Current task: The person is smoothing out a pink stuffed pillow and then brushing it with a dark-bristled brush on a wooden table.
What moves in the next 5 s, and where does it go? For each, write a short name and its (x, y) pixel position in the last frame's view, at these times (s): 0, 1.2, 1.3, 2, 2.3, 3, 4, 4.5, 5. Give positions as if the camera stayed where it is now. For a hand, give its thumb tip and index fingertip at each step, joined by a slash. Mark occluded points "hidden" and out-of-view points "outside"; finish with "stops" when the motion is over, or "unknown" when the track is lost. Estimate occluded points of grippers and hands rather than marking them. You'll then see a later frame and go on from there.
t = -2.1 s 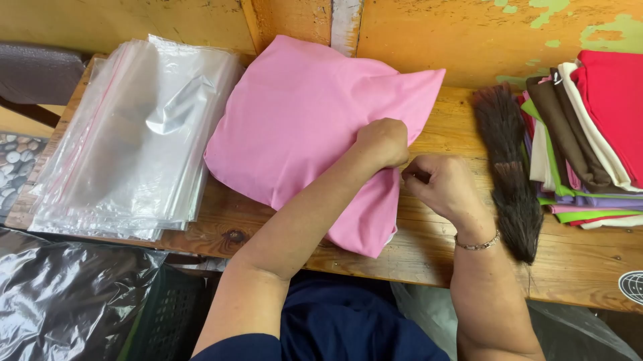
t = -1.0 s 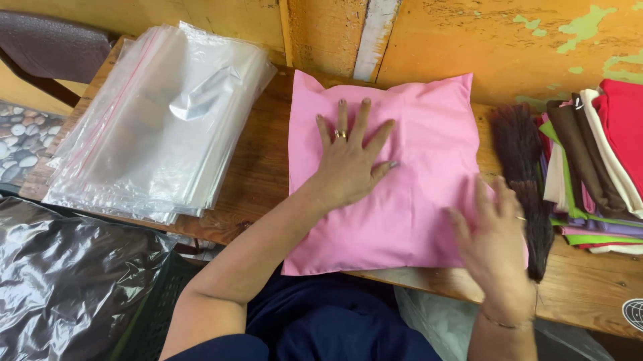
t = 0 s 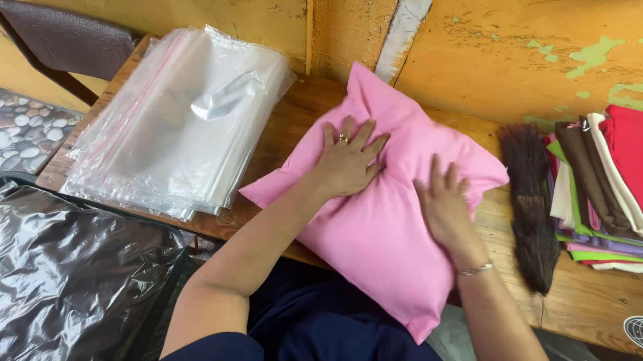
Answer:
pink stuffed pillow: (387, 196) (386, 180) (389, 175) (375, 183) (385, 172) (374, 182) (393, 195) (400, 206) (406, 199)
left hand: (378, 166)/(384, 136) (362, 162)/(365, 147) (372, 162)/(364, 136) (368, 161)/(364, 145) (352, 156)/(351, 148) (357, 143)/(357, 136) (362, 173)/(364, 163) (393, 184)/(384, 157) (385, 195)/(379, 178)
right hand: (413, 181)/(433, 157) (419, 166)/(428, 145) (430, 160)/(442, 138) (388, 179)/(396, 146) (421, 159)/(431, 135) (392, 186)/(398, 165) (424, 240)/(437, 222) (461, 185)/(469, 165) (445, 180)/(457, 161)

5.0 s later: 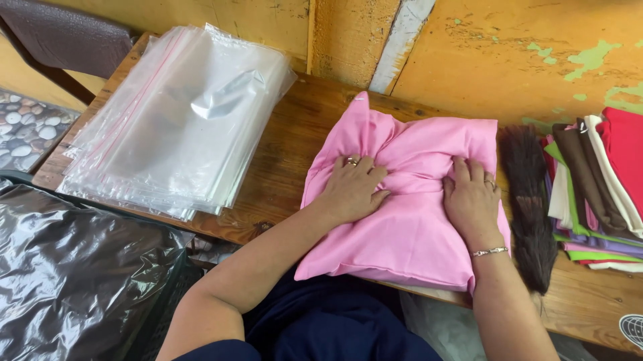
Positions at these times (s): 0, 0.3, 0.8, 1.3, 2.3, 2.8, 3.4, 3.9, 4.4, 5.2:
pink stuffed pillow: (407, 199) (400, 199) (397, 204) (389, 206) (395, 201) (398, 200) (419, 196) (376, 217) (382, 211) (391, 203)
left hand: (387, 195)/(381, 178) (392, 197)/(391, 166) (372, 194)/(371, 179) (394, 161)/(379, 129) (389, 172)/(390, 144) (386, 165)/(374, 145) (353, 183)/(348, 183) (373, 180)/(366, 151) (372, 176)/(366, 150) (388, 183)/(371, 173)
right hand: (445, 180)/(458, 161) (433, 199)/(425, 176) (425, 201)/(429, 189) (418, 147)/(422, 128) (426, 139)/(440, 121) (441, 141)/(450, 141) (487, 169)/(497, 139) (386, 206)/(392, 177) (423, 166)/(429, 158) (401, 195)/(416, 162)

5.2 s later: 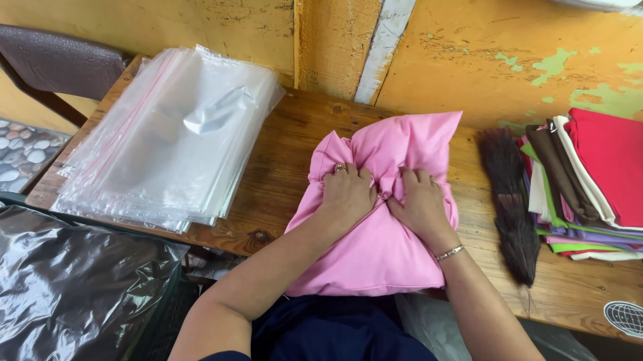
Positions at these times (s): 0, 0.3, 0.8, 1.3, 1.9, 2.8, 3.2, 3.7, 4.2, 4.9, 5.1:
pink stuffed pillow: (380, 209) (388, 206) (361, 224) (361, 220) (368, 208) (380, 212) (376, 221) (370, 234) (358, 194) (375, 200) (376, 201)
left hand: (376, 190)/(360, 181) (354, 178)/(336, 183) (386, 191)/(384, 158) (359, 172)/(375, 139) (369, 164)/(358, 149) (362, 144)/(345, 114) (371, 153)/(358, 153) (366, 180)/(365, 165) (363, 202)/(356, 166) (378, 176)/(370, 142) (376, 184)/(371, 153)
right hand: (390, 201)/(402, 169) (431, 184)/(451, 157) (381, 243)/(392, 209) (389, 217)/(385, 209) (411, 197)/(418, 189) (414, 167)/(438, 157) (415, 176)/(416, 164) (397, 208)/(391, 196) (374, 239)/(385, 214) (405, 204)/(416, 175) (396, 210)/(407, 181)

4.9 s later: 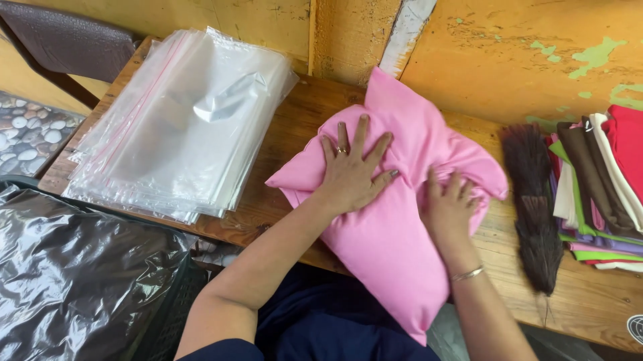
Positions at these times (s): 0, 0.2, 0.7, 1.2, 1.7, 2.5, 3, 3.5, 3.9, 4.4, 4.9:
pink stuffed pillow: (390, 196) (391, 197) (390, 195) (375, 202) (375, 198) (392, 183) (395, 189) (392, 191) (390, 189) (391, 194) (389, 203)
left hand: (394, 172)/(388, 135) (391, 180)/(387, 146) (370, 180)/(367, 152) (376, 152)/(375, 125) (375, 167)/(358, 119) (357, 164)/(346, 139) (363, 199)/(364, 179) (352, 187)/(346, 164) (353, 190)/(343, 154) (337, 154)/(333, 135) (349, 185)/(344, 166)
right hand: (421, 201)/(434, 171) (411, 207)/(423, 177) (421, 191)/(440, 171) (392, 170)/(398, 149) (413, 182)/(414, 159) (419, 163)/(449, 134) (381, 257)/(382, 215) (379, 256)/(382, 213) (378, 255)/(383, 212) (379, 265)/(381, 212) (419, 183)/(423, 172)

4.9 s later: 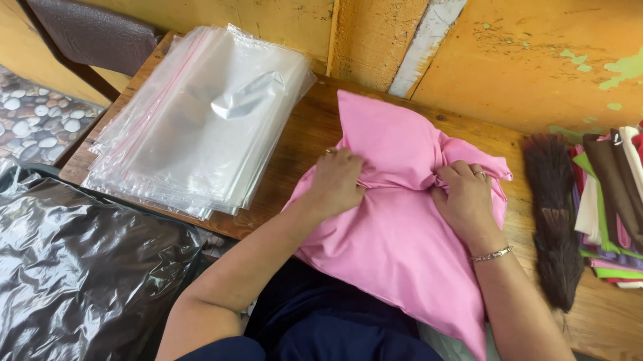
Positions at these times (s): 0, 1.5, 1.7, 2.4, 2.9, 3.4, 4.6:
pink stuffed pillow: (402, 209) (396, 231) (405, 217) (412, 186) (417, 174) (412, 177) (407, 206)
left hand: (362, 189)/(358, 170) (408, 166)/(408, 156) (397, 141)/(388, 126) (395, 194)/(389, 184) (391, 235)/(397, 192) (383, 202)/(369, 155) (400, 165)/(390, 155)
right hand: (433, 190)/(438, 179) (448, 177)/(444, 176) (471, 170)/(478, 162) (443, 225)/(441, 195) (424, 257)/(421, 217) (464, 214)/(486, 181) (435, 186)/(449, 174)

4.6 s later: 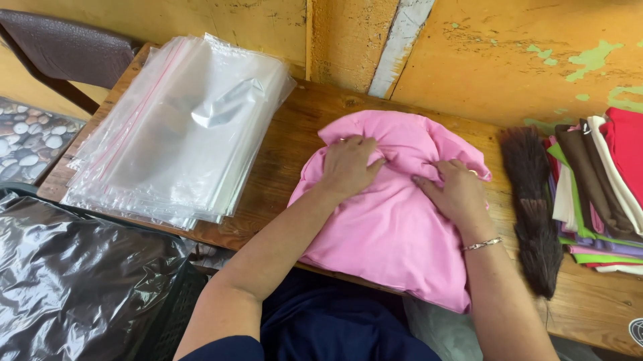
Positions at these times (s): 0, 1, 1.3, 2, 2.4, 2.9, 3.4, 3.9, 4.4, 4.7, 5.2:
pink stuffed pillow: (392, 203) (397, 194) (394, 197) (397, 196) (391, 188) (389, 194) (385, 202) (392, 198) (393, 199) (399, 193) (465, 103)
left hand: (382, 163)/(372, 153) (377, 159)/(377, 147) (369, 155)/(367, 146) (387, 167)/(374, 142) (383, 157)/(353, 131) (392, 148)/(396, 129) (385, 160)/(390, 136) (399, 223)/(398, 190) (391, 219)/(387, 183) (362, 153)/(329, 116) (371, 105)/(371, 98)
right hand: (419, 182)/(432, 169) (428, 166)/(440, 159) (427, 166)/(439, 160) (428, 168)/(439, 162) (428, 169)/(441, 161) (414, 161)/(421, 142) (392, 182)/(403, 159) (394, 266)/(406, 222) (406, 240)/(421, 205) (461, 188)/(504, 174) (532, 148)/(555, 131)

